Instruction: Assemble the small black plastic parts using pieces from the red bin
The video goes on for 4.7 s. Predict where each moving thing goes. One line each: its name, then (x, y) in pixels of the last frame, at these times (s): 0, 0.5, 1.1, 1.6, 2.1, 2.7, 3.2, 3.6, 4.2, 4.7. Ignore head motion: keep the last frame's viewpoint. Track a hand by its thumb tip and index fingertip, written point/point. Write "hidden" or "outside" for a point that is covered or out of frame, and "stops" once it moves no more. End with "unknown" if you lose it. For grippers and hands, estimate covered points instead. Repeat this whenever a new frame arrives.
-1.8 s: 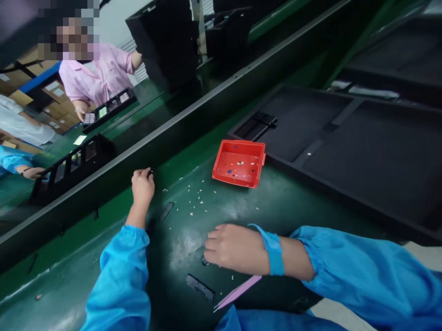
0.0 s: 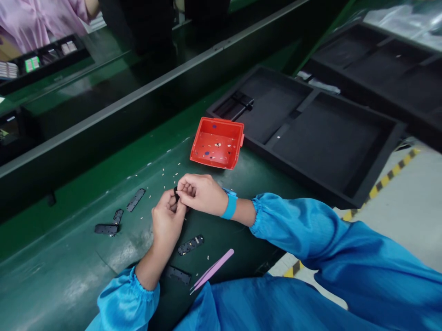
black plastic part: (177, 194) (175, 193) (176, 190) (177, 189) (177, 190) (173, 190) (182, 251) (175, 239) (182, 233) (185, 230)
black plastic part: (51, 198) (51, 198) (51, 198) (51, 198) (51, 198) (51, 198) (51, 198) (51, 198) (77, 173) (175, 189)
left hand: (187, 199)/(183, 193) (183, 196)/(180, 196) (183, 193)/(182, 188) (184, 193)/(184, 189) (185, 194)/(185, 187) (176, 193)/(174, 192) (155, 183)/(162, 184) (115, 172)/(124, 167) (95, 177)/(86, 180) (178, 193)/(179, 200)
right hand: (181, 193)/(181, 194) (176, 192)/(177, 192) (187, 185)/(178, 177) (177, 190)/(173, 188) (175, 190)/(175, 188) (176, 199)/(180, 200) (194, 254)/(195, 251) (185, 244)/(182, 235) (177, 244)/(181, 231) (179, 188)/(170, 184)

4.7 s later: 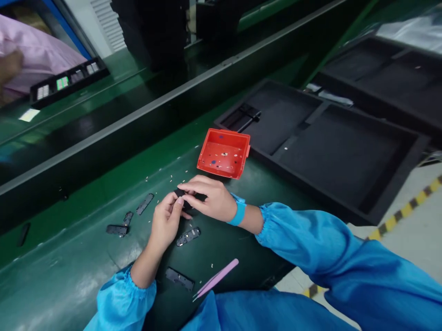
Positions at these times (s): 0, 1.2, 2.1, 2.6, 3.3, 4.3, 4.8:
black plastic part: (182, 194) (181, 195) (182, 196) (184, 195) (185, 197) (179, 245) (185, 241)
black plastic part: (64, 193) (64, 193) (64, 193) (64, 193) (64, 193) (64, 193) (90, 168)
left hand: (185, 198)/(185, 205) (185, 202)/(187, 196) (185, 202)/(186, 198) (188, 200)/(192, 194) (186, 204)/(189, 204) (185, 250)/(183, 243) (98, 176)/(109, 172)
right hand: (186, 194)/(178, 189) (180, 198)/(175, 195) (189, 193)/(178, 192) (185, 198)/(175, 195) (181, 202)/(176, 197) (189, 243)/(190, 243) (182, 246)/(185, 234)

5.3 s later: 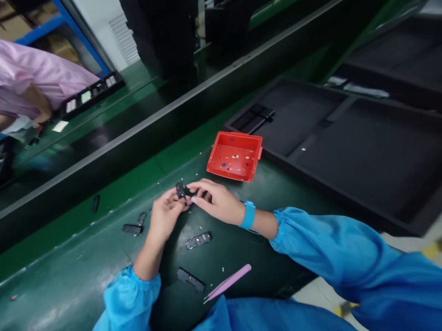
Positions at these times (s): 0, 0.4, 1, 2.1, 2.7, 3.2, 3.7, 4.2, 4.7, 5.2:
black plastic part: (183, 191) (192, 195) (192, 195) (192, 196) (192, 196) (191, 197) (195, 199) (187, 198) (191, 239) (195, 245)
black plastic part: (95, 203) (95, 203) (95, 203) (95, 203) (95, 203) (95, 203) (95, 203) (95, 203) (95, 203) (132, 179)
left hand: (185, 196)/(181, 187) (198, 201)/(201, 199) (198, 201)/(199, 195) (200, 201)/(200, 195) (200, 200)/(200, 198) (200, 201)/(201, 200) (199, 205)/(201, 203) (193, 201)/(192, 197) (191, 243)/(187, 216) (135, 182)/(136, 177)
right hand: (196, 199)/(188, 192) (192, 199)/(190, 195) (193, 198)/(187, 193) (194, 196)/(189, 192) (193, 199)/(187, 194) (190, 197)/(184, 195) (192, 202)/(189, 199) (193, 204)/(195, 208) (198, 239)/(203, 240) (192, 245)/(195, 232)

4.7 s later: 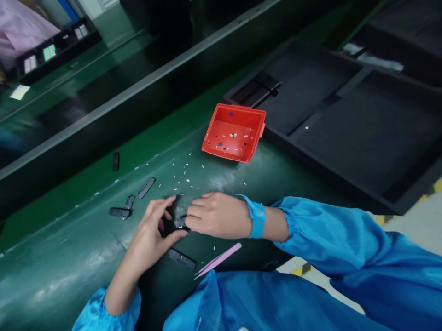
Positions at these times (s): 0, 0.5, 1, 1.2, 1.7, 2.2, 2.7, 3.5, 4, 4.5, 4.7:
black plastic part: (182, 222) (187, 226) (191, 221) stops
black plastic part: (116, 161) (112, 157) (162, 177) (186, 180) (185, 179) (184, 179) (187, 178) (185, 177) (187, 179) (181, 177) (184, 179)
left hand: (181, 225)/(177, 198) (117, 162)/(119, 157) (161, 169)/(162, 172) (194, 184)/(193, 183) (190, 184)/(194, 177) (189, 184)/(193, 179) (190, 184)/(191, 180) (191, 182)/(192, 175) (192, 185)/(195, 179) (185, 180)/(183, 177) (183, 179)/(181, 176)
right hand: (189, 221)/(194, 222) (182, 227)/(186, 214) (185, 182)/(182, 179) (184, 179)/(181, 173) (187, 180)/(177, 175) (184, 180)/(176, 174) (192, 175)/(178, 171) (185, 179)/(179, 175) (182, 181)/(184, 178) (184, 183)/(180, 173) (187, 184)/(178, 175)

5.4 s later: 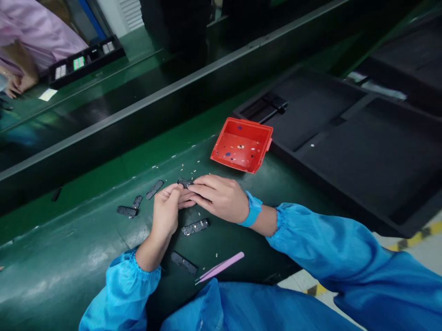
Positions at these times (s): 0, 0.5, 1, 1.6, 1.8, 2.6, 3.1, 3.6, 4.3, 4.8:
black plastic part: (185, 184) (186, 232) (192, 229) (197, 226) stops
black plastic part: (155, 189) (155, 189) (155, 176) (194, 184) stops
left hand: (185, 184)/(188, 188) (192, 235)/(191, 226) (157, 178)/(157, 174) (201, 191)/(201, 186) (197, 188)/(201, 188) (198, 189)/(199, 187) (196, 190)/(197, 188) (200, 186)/(198, 181) (200, 187)/(201, 183) (191, 181)/(189, 179)
right hand: (195, 193)/(189, 192) (196, 230)/(198, 232) (190, 232)/(195, 219) (199, 181)/(194, 182) (204, 175)/(193, 171) (194, 184)/(184, 177) (194, 184)/(183, 179) (196, 178)/(187, 173) (192, 183)/(187, 180) (192, 190)/(191, 182)

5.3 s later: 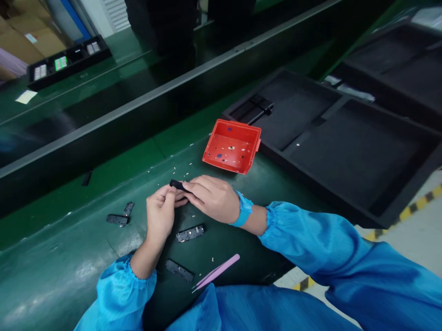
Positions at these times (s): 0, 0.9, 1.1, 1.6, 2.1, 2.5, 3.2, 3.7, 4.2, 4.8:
black plastic part: (180, 186) (182, 238) (190, 236) stops
black plastic part: (87, 178) (87, 178) (87, 178) (118, 165) (185, 196) (192, 186) (193, 191) (186, 188) stops
left hand: (175, 187)/(181, 186) (189, 247)/(188, 230) (124, 184)/(128, 179) (122, 165)/(115, 154) (188, 197)/(186, 190) (184, 193)/(182, 186) (188, 196)/(192, 197) (189, 195)/(191, 193) (189, 198)/(192, 195) (191, 198)/(192, 201)
right hand: (189, 193)/(181, 188) (192, 240)/(193, 237) (187, 252)/(190, 223) (184, 204)/(182, 206) (184, 190)/(183, 178) (187, 184)/(189, 177) (188, 183)/(184, 190) (184, 187)/(184, 183) (185, 192)/(182, 190) (187, 195)/(187, 197)

